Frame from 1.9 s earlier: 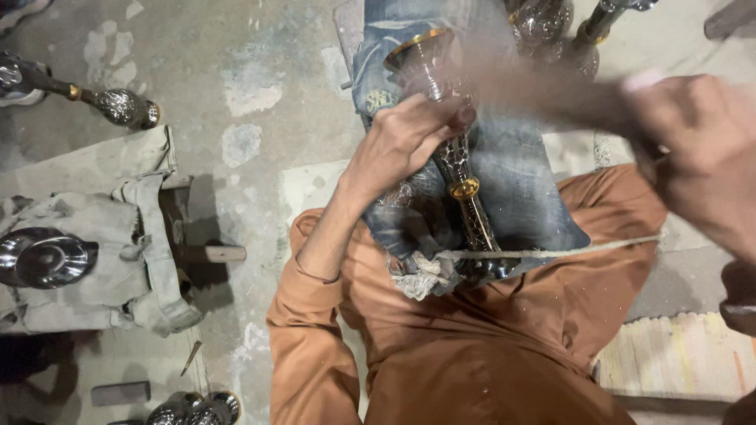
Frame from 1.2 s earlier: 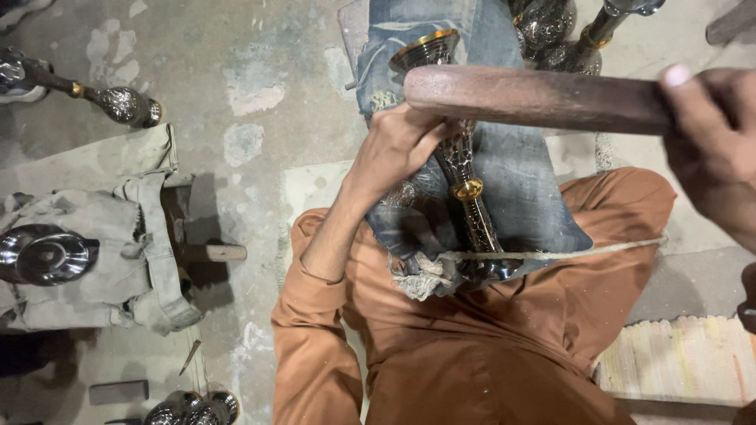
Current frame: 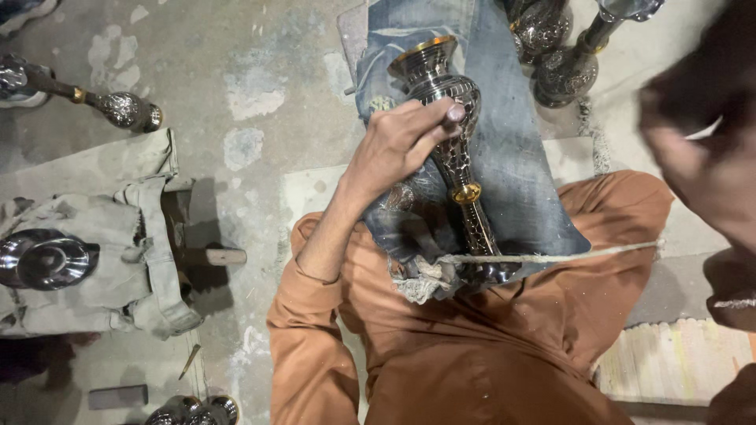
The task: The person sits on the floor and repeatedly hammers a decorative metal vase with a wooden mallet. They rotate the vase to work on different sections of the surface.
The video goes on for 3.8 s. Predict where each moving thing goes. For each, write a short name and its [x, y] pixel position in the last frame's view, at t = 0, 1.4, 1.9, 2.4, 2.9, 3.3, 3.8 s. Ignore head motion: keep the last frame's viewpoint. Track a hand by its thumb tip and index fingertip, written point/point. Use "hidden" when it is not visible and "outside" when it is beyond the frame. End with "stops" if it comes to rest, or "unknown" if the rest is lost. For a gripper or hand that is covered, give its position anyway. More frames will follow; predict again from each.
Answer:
long dark wooden mallet: [715, 71] [548, 86] [536, 78] [682, 44] [560, 62] [540, 86] [533, 84]
right hand: [639, 114]/[658, 86] [637, 107]/[654, 58] [641, 105]/[655, 56] [649, 99]/[664, 48] [640, 108]/[650, 54] [630, 112]/[619, 53] [655, 102]/[645, 67]

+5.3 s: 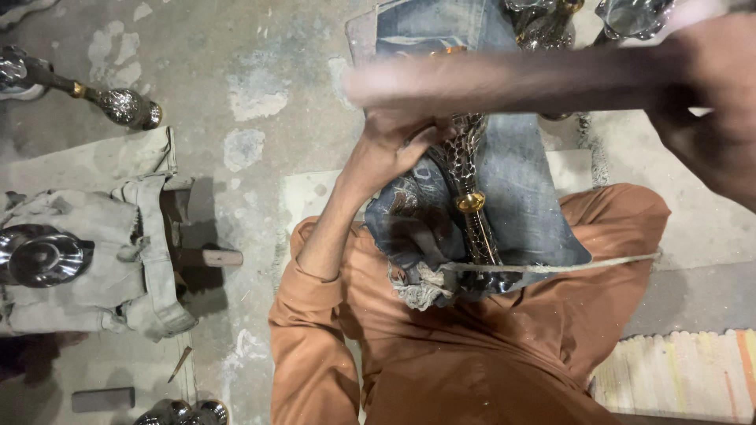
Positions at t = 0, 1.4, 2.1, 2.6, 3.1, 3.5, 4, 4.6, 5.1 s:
long dark wooden mallet: [537, 80] [568, 47] [552, 54] [530, 48] [577, 50] [629, 151] [609, 161] [565, 174] [627, 118]
small metal chisel: hidden [441, 109] [431, 98] [431, 97] [395, 95] [345, 73] [376, 59] [380, 76] [431, 92]
left hand: [441, 132]/[449, 117] [439, 129]/[442, 107] [441, 115]/[443, 100] [440, 121]/[442, 109] [401, 99]/[404, 79] [359, 65]/[369, 67] [415, 70]/[387, 82] [400, 87]/[392, 67] [454, 102]/[437, 73]
right hand: [651, 93]/[611, 58] [659, 96]/[641, 62] [672, 66]/[659, 28] [652, 64]/[623, 24] [668, 99]/[674, 49] [601, 228]/[614, 210] [576, 236]/[587, 221] [552, 245]/[551, 213] [609, 221]/[626, 187]

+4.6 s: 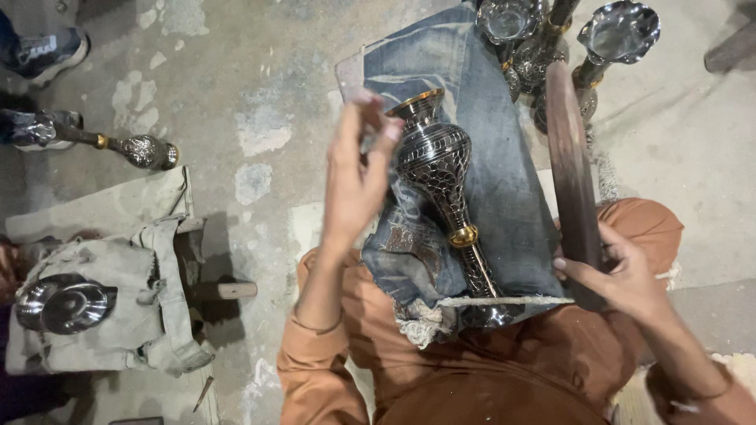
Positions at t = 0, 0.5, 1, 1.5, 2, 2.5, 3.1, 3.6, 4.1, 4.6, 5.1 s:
long dark wooden mallet: [573, 189] [632, 130] [595, 119] [584, 94] [552, 105] [566, 104] [550, 82] [560, 71] [557, 58] [518, 102] [582, 53]
small metal chisel: [371, 114] [423, 124] [449, 127] [453, 126] [448, 129] [455, 133] [452, 129] [407, 124] [430, 125] [436, 141] [434, 125]
left hand: [391, 123]/[383, 104] [446, 133]/[427, 105] [456, 141]/[444, 112] [457, 143]/[447, 117] [452, 140]/[444, 113] [454, 149]/[447, 118] [455, 147]/[448, 125] [434, 137]/[413, 109] [444, 139]/[437, 110] stops
right hand: [565, 263]/[562, 229] [622, 238]/[638, 200] [653, 183]/[686, 116] [668, 143]/[650, 95] [665, 138]/[638, 78] [672, 137]/[685, 70] [647, 117]/[605, 63] [671, 115]/[674, 48] [667, 107]/[669, 43] [631, 98]/[616, 37] [620, 96]/[597, 40]

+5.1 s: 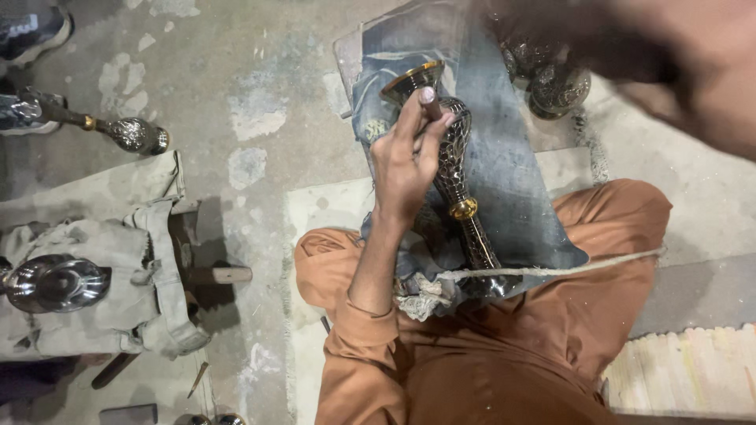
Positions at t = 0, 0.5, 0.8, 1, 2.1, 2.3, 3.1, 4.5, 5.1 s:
long dark wooden mallet: [579, 29] [596, 37] [510, 55] [533, 38] [516, 54] [543, 44] [598, 46] [514, 47] [558, 38]
small metal chisel: [431, 105] [433, 98] [435, 94] [438, 93] [441, 90] [442, 89] [447, 90] [440, 95] [440, 95]
left hand: [441, 120]/[430, 87] [444, 116]/[431, 77] [446, 113]/[438, 82] [445, 115]/[441, 82] [449, 113]/[442, 61] [449, 115]/[443, 62] [450, 120]/[448, 75] stops
right hand: [615, 73]/[594, 15] [593, 63]/outside [601, 75]/[593, 19] [609, 70]/[603, 26] [591, 77]/[609, 18] [591, 68]/outside [594, 101]/[594, 19] [612, 71]/[624, 26] [605, 78]/[596, 15]

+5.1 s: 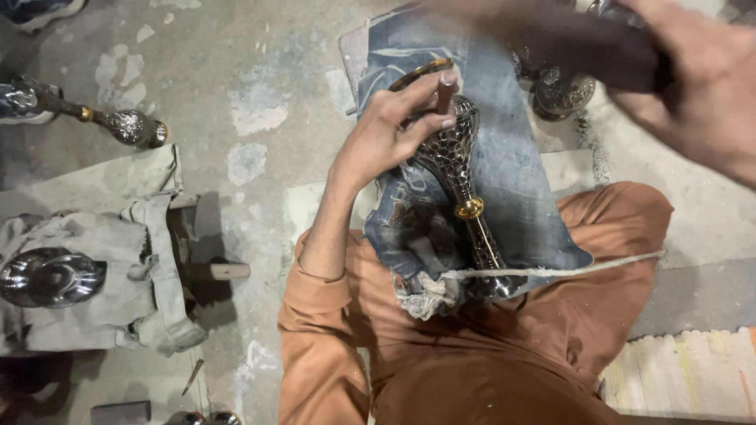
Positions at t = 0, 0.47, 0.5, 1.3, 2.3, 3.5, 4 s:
long dark wooden mallet: [567, 38] [529, 71] [534, 73] [609, 151] [638, 128] [571, 107] [575, 83]
small metal chisel: [445, 93] [451, 99] [450, 98] hidden [398, 149] [428, 133] [426, 132]
left hand: [449, 122]/[452, 73] [449, 123]/[447, 101] [448, 121]/[448, 95] [473, 292]/[489, 274] [418, 159]/[410, 144] [445, 131]/[439, 124] [439, 142]/[437, 137]
right hand: [612, 80]/[606, 15] [634, 111]/[621, 43] [636, 117]/[629, 53] [583, 229]/[601, 214] [620, 233]/[638, 189] [692, 155]/[709, 99] [673, 125]/[675, 68]

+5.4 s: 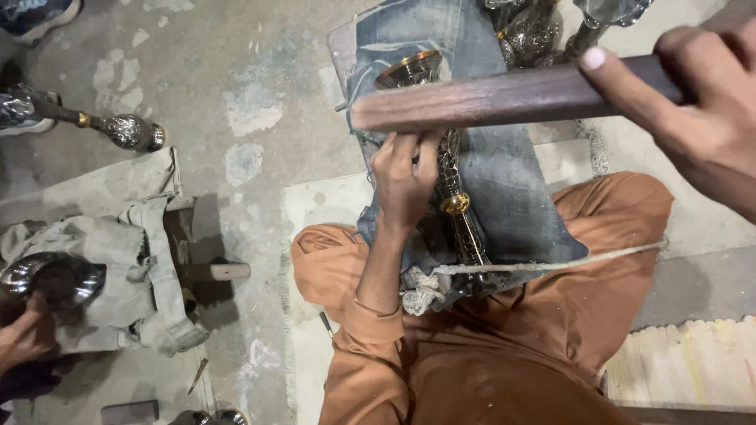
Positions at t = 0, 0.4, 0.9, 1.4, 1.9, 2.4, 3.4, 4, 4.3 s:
long dark wooden mallet: [532, 96] [520, 102] [573, 46] [520, 98] [539, 58] [651, 58] [512, 105] [517, 86] [522, 108]
left hand: [434, 128]/[431, 115] [429, 133]/[429, 118] [434, 131]/[429, 116] [432, 134]/[433, 124] [432, 136]/[431, 124] [435, 141]/[434, 133] stops
right hand: [650, 100]/[635, 58] [647, 99]/[631, 59] [650, 103]/[636, 66] [643, 105]/[626, 77] [661, 107]/[639, 69] [639, 115]/[629, 82] [636, 123]/[628, 67] [635, 113]/[603, 77] [626, 113]/[599, 65]

